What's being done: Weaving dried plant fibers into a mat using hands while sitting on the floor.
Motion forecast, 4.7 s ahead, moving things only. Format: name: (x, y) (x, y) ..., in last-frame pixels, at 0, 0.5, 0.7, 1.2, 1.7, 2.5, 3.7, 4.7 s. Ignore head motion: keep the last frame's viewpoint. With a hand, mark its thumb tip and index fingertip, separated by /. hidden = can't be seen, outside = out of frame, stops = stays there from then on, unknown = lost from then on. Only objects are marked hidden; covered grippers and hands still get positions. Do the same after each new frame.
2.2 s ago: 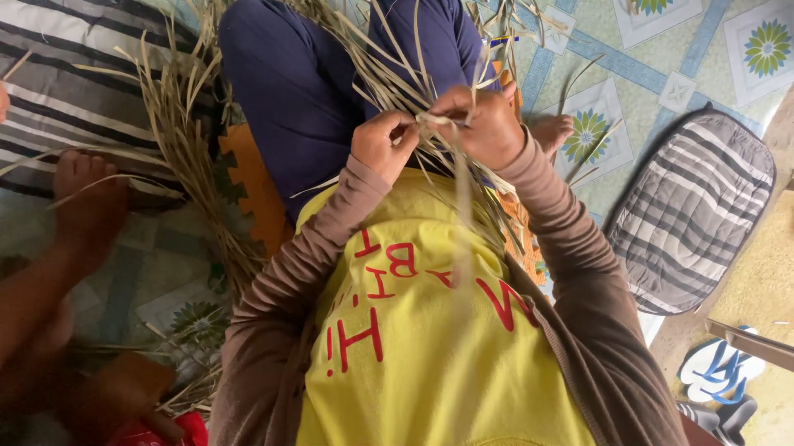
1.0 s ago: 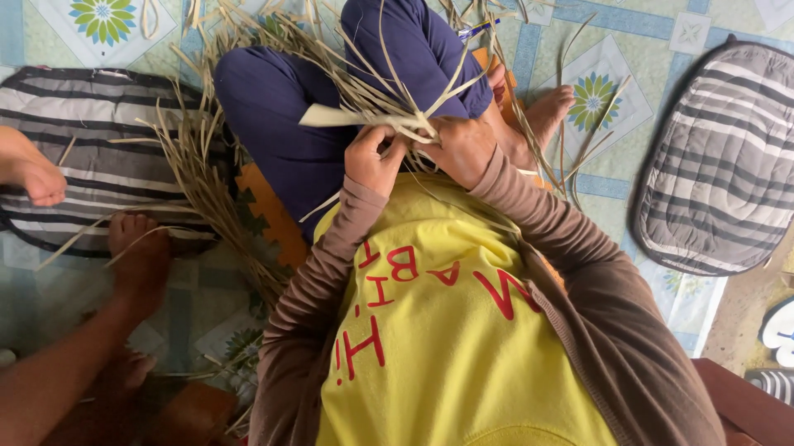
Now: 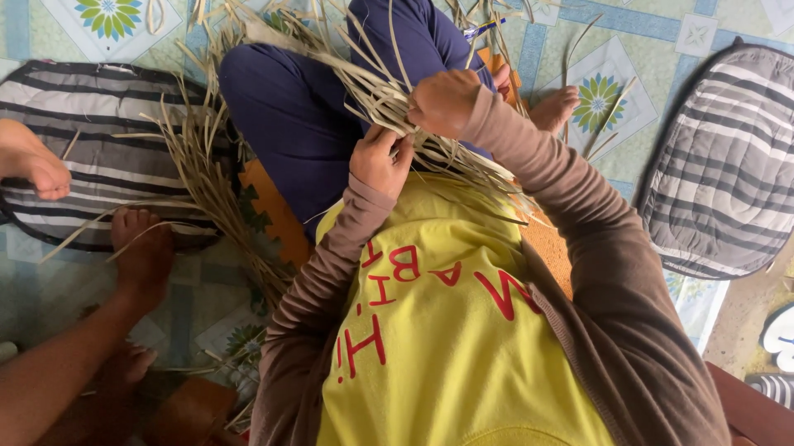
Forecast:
partly woven bundle of dried fibers: (403, 121) (396, 117) (400, 120) (412, 125) (418, 135) (424, 133) (400, 117) (413, 133)
left hand: (408, 140)/(407, 127) (405, 137)/(403, 125) (408, 136)/(403, 131) (411, 131)/(400, 137) (407, 129)/(405, 137) (415, 133)/(410, 128) (409, 131)/(401, 125) (418, 126)/(409, 136)
right hand: (417, 110)/(431, 115) (397, 109)/(404, 104) (414, 117)/(412, 111) (422, 142)/(444, 134) (432, 161)/(437, 157) (435, 142)/(440, 137) (414, 106)/(430, 112) (422, 160)/(433, 158)

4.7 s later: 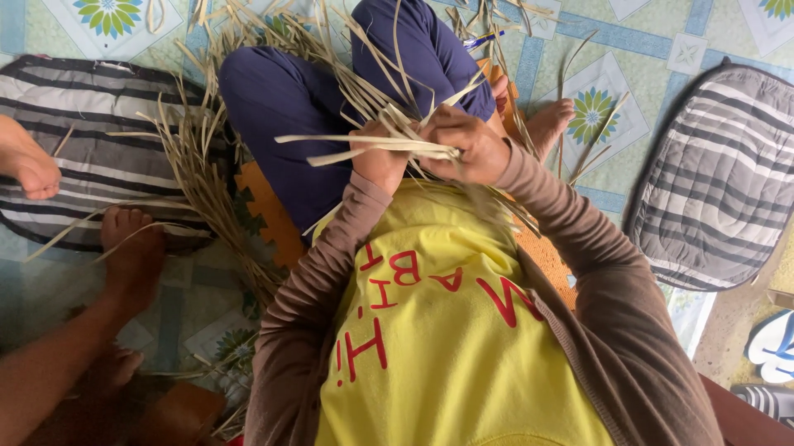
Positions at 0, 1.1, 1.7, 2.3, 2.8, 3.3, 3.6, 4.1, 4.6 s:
partly woven bundle of dried fibers: (411, 134) (406, 132) (409, 135) (408, 139) (401, 149) (408, 143) stops
left hand: (415, 129)/(406, 138) (414, 129)/(401, 138) (418, 129)/(419, 132) (413, 124)/(406, 127) (230, 2)/(223, 6) unknown
right hand: (420, 160)/(430, 159) (424, 127)/(432, 125) (430, 134)/(426, 129) (426, 142)/(420, 143) (423, 150)/(417, 143) (418, 138)/(418, 135) (424, 128)/(423, 126) (431, 154)/(429, 155) (410, 154)/(421, 151)

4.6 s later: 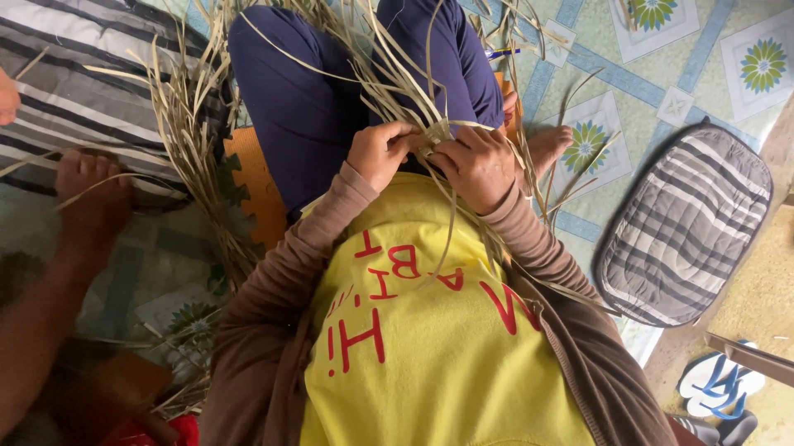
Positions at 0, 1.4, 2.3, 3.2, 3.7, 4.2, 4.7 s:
partly woven bundle of dried fibers: (429, 136) (424, 138) (433, 149) (429, 138) (434, 140) (425, 146) (443, 148)
left hand: (412, 139)/(416, 133) (413, 140)/(416, 145) (418, 150)/(409, 149) (422, 136)/(412, 146) (425, 146)/(417, 145) (418, 141)/(411, 142) (429, 147)/(420, 150)
right hand: (430, 153)/(442, 152) (432, 146)/(435, 151) (440, 144)/(449, 125) (433, 151)/(426, 143) (443, 148)/(442, 140) (523, 152)/(525, 149) (508, 142)/(507, 141)

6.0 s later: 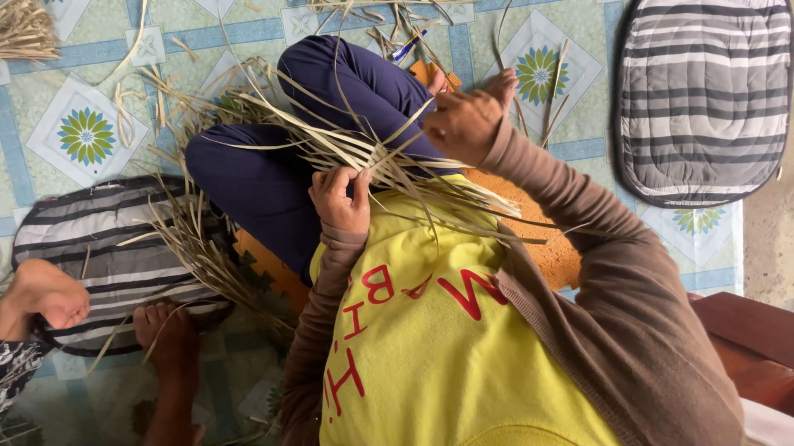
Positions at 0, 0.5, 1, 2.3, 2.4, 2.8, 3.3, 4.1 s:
left hand: (372, 170)/(363, 181) (366, 174)/(359, 181) (372, 169)/(364, 178) (375, 162)/(369, 177) (377, 163)/(370, 177) (373, 167)/(365, 175) (363, 155)/(357, 167) (372, 190)/(384, 188)
right hand: (429, 129)/(441, 130) (556, 25)/(553, 48) (414, 123)/(416, 122) (436, 116)/(449, 121) (468, 96)/(472, 97) (525, 27)/(521, 36) (388, 201)/(382, 106) (377, 198)/(383, 143)

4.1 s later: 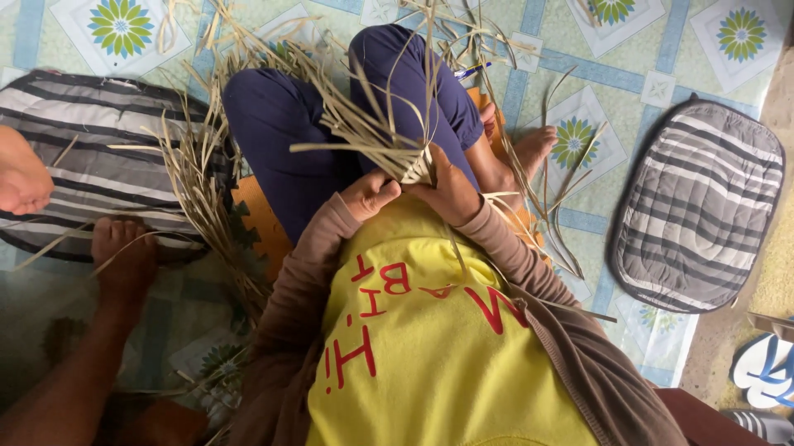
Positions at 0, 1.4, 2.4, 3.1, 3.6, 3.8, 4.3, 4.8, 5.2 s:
partly woven bundle of dried fibers: (416, 165) (388, 163) (396, 168) (411, 154) (410, 154) (410, 151) (410, 155) (413, 160) (424, 155)
left hand: (397, 179)/(405, 182) (359, 94)/(376, 118) (375, 97)/(396, 113) (409, 165)/(394, 152) (404, 163)/(390, 164) (404, 165)/(390, 166) (405, 168)/(390, 168) (406, 173)/(389, 164) (431, 170)/(443, 133)
right hand: (398, 189)/(421, 141) (523, 256)/(511, 204) (409, 177)/(415, 164) (419, 151)/(426, 145) (425, 158)/(427, 140) (428, 153)/(432, 132) (428, 157)/(433, 140) (424, 186)/(435, 176) (430, 186)/(438, 177)

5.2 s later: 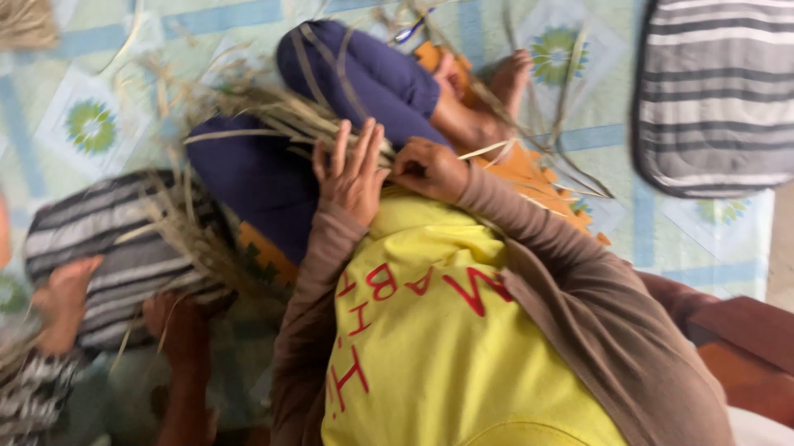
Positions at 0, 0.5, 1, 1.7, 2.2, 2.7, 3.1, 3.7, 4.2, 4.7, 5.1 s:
single dried fiber strip: hidden (551, 135) (494, 93) (497, 94) (394, 163) (379, 149) (321, 144) (350, 164) (337, 187) (340, 189) (332, 180)
left hand: (388, 165)/(381, 128) (388, 165)/(375, 126) (400, 176)/(392, 139) (388, 180)/(385, 146) (418, 155)/(409, 135) (323, 157)/(332, 158) (315, 151)/(319, 162) (350, 168)/(355, 178) (338, 192)/(339, 192) (340, 172)/(344, 170) (289, 206)/(294, 198)
right hand: (395, 180)/(398, 169) (412, 155)/(416, 146) (463, 70)/(470, 75) (473, 67)/(479, 63) (421, 146)/(409, 145) (455, 116)/(447, 120) (586, 28)/(572, 5) (379, 98)/(386, 99) outside (390, 159)/(390, 170) (394, 136)/(396, 136)

